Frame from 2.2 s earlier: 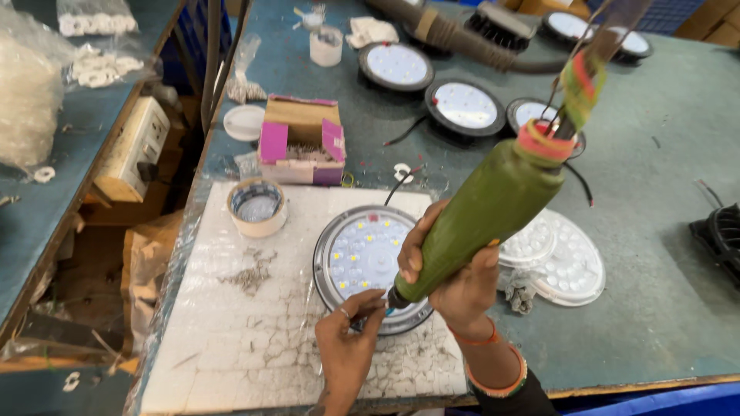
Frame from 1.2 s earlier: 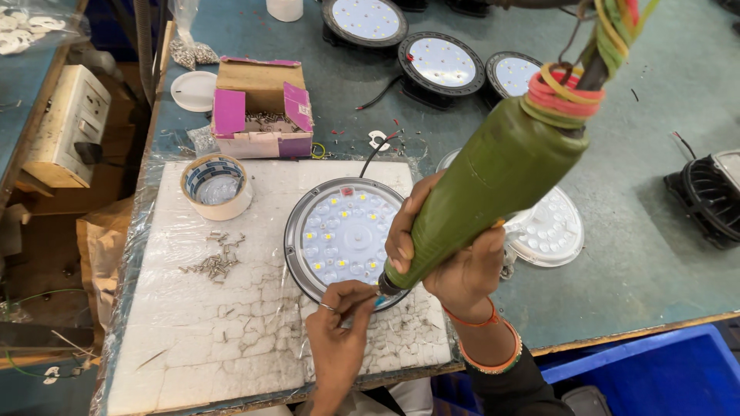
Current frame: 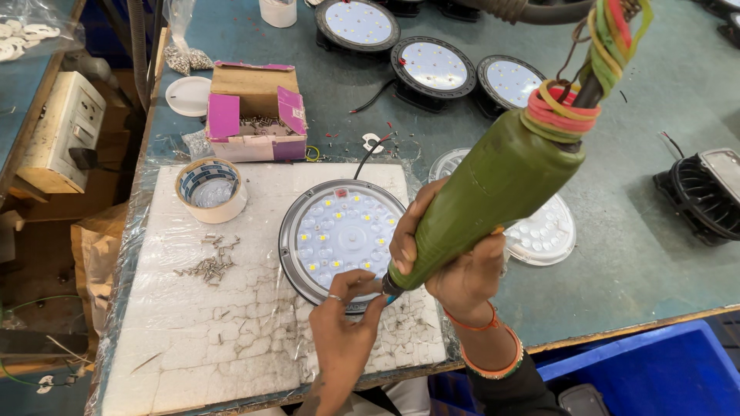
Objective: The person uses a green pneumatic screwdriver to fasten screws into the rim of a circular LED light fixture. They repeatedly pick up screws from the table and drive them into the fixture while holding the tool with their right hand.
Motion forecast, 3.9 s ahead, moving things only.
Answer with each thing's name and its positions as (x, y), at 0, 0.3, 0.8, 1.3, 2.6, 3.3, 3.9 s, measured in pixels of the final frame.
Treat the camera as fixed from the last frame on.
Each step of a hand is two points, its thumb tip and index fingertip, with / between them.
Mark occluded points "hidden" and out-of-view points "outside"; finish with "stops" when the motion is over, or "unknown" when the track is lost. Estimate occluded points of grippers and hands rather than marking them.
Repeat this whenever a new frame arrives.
green pneumatic screwdriver: (483, 194) (488, 193) (481, 211) (468, 210) (461, 213) (531, 172) (528, 169)
left hand: (381, 300)/(365, 274) (400, 302)/(377, 259) (401, 307)/(371, 258) (393, 301)/(382, 273) (398, 296)/(393, 275) (394, 298)/(403, 278) (357, 271)/(356, 261)
right hand: (508, 244)/(420, 211) (504, 238)/(431, 204) (486, 250)/(426, 218) (471, 256)/(416, 224) (472, 248)/(418, 221) (557, 216)/(459, 187) (552, 216)/(458, 185)

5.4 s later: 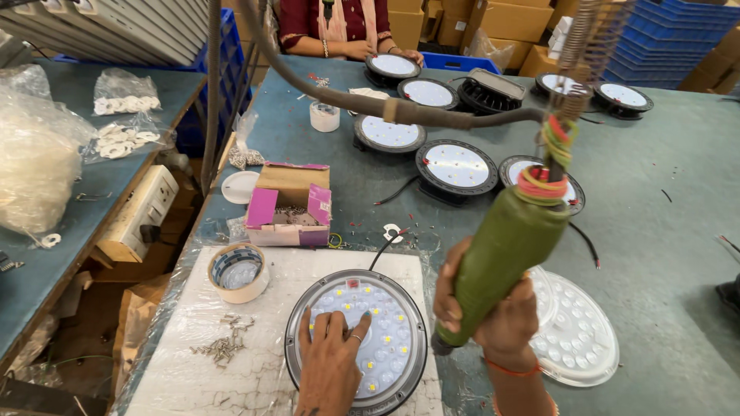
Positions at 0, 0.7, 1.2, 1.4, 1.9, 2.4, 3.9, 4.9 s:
green pneumatic screwdriver: (499, 257) (574, 228) (532, 213) (527, 208) (548, 236) (551, 234) (486, 283) (466, 314)
left hand: (345, 346)/(366, 316) (386, 177)/(388, 162) (546, 281)/(569, 270) (546, 401)/(558, 397) (283, 309)/(311, 281) (320, 344)/(330, 324) (393, 380)/(393, 355) outside/(398, 387)
right hand: (536, 285)/(452, 271) (592, 262)/(523, 234) (548, 246)/(498, 221) (547, 246)/(495, 224) (570, 281)/(496, 242) (578, 279)/(487, 254) (518, 331)/(423, 296) (489, 363)/(419, 323)

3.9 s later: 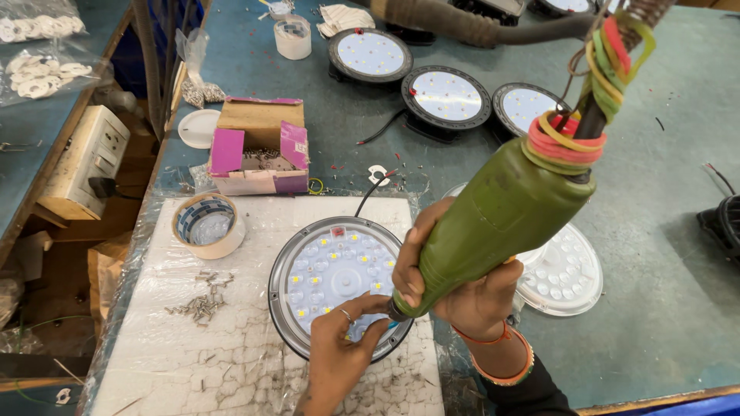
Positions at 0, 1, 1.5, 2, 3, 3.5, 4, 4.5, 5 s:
green pneumatic screwdriver: (491, 222) (469, 255) (451, 262) (439, 254) (444, 264) (450, 272) (450, 272) (447, 268) (443, 271)
left hand: (385, 322)/(384, 299) (387, 371)/(391, 328) (384, 363)/(386, 324) (386, 357)/(383, 324) (378, 341)/(380, 323) (379, 343)/(380, 324) stops
right hand: (529, 269)/(421, 239) (496, 304)/(416, 267) (475, 308)/(404, 270) (444, 301)/(392, 269) (446, 308)/(395, 272) (450, 316)/(402, 278) (454, 315)/(403, 278) stops

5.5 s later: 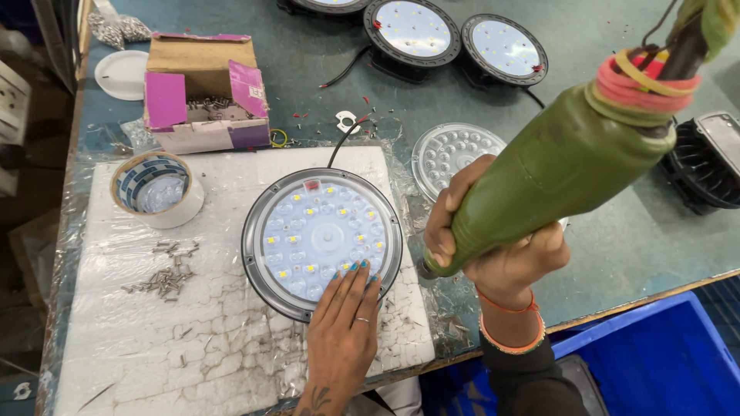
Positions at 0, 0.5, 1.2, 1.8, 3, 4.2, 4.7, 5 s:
green pneumatic screwdriver: (543, 176) (579, 144) (603, 129) (618, 138) (424, 214) (398, 219) (381, 223) (373, 227)
left hand: (373, 303)/(373, 279) (367, 312)/(354, 279) (387, 329)/(393, 300) (389, 341)/(389, 330) (317, 339)/(316, 328) (333, 342)/(318, 323) (332, 343)/(314, 319) (329, 342)/(310, 318)
right hand: (546, 201)/(463, 206) (619, 195)/(488, 183) (632, 187)/(492, 179) (657, 187)/(509, 181) (466, 276)/(336, 256) (421, 277)/(335, 247) (401, 286)/(322, 248) (390, 291)/(317, 249)

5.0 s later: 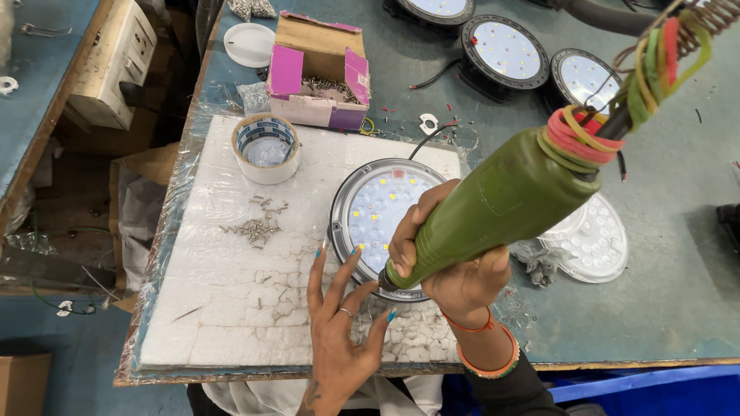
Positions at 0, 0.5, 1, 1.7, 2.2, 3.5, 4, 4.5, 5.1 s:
green pneumatic screwdriver: (494, 205) (509, 215) (498, 214) (483, 214) (484, 229) (590, 186) (598, 199) (593, 205) (581, 210)
small metal screw: hidden hidden hidden hidden hidden hidden hidden (269, 285) (401, 298)
left hand: (388, 313)/(377, 287) (379, 300)/(374, 285) (379, 301)/(375, 285) (384, 301)/(370, 284) (385, 303)/(384, 257) (394, 306)/(405, 266) (292, 303)/(305, 269) (263, 298)/(262, 282) (393, 304)/(383, 280)
right hand: (511, 256)/(425, 218) (522, 264)/(435, 224) (507, 258)/(428, 226) (493, 266)/(414, 224) (491, 276)/(418, 232) (609, 243)/(509, 200) (643, 251)/(540, 216) (628, 257)/(526, 218) (621, 268)/(497, 225)

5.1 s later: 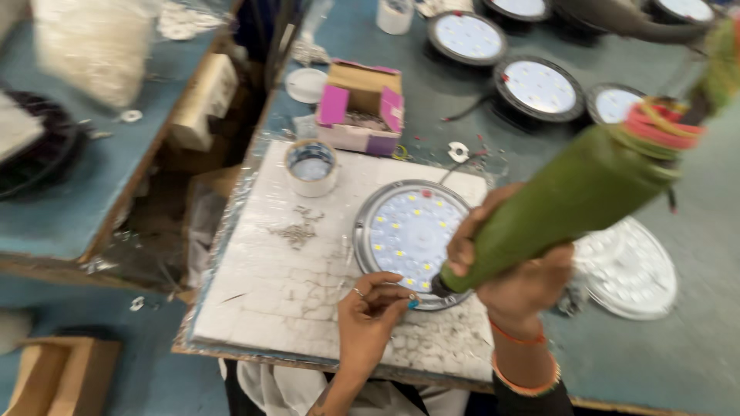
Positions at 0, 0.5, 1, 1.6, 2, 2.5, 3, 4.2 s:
green pneumatic screwdriver: (553, 206) (543, 208) (537, 215) (552, 219) (577, 228) (554, 233) (542, 234) (580, 264)
left hand: (405, 301)/(397, 278) (410, 301)/(403, 277) (411, 302)/(405, 277) (422, 304)/(417, 277) (449, 309)/(447, 268) (447, 310)/(433, 258) (446, 311)/(429, 264) (447, 300)/(445, 277)
right hand: (580, 253)/(486, 222) (561, 258)/(468, 224) (556, 264)/(465, 227) (566, 269)/(479, 228) (585, 276)/(507, 232) (558, 273)/(494, 231) (539, 274)/(483, 232) (582, 295)/(507, 252)

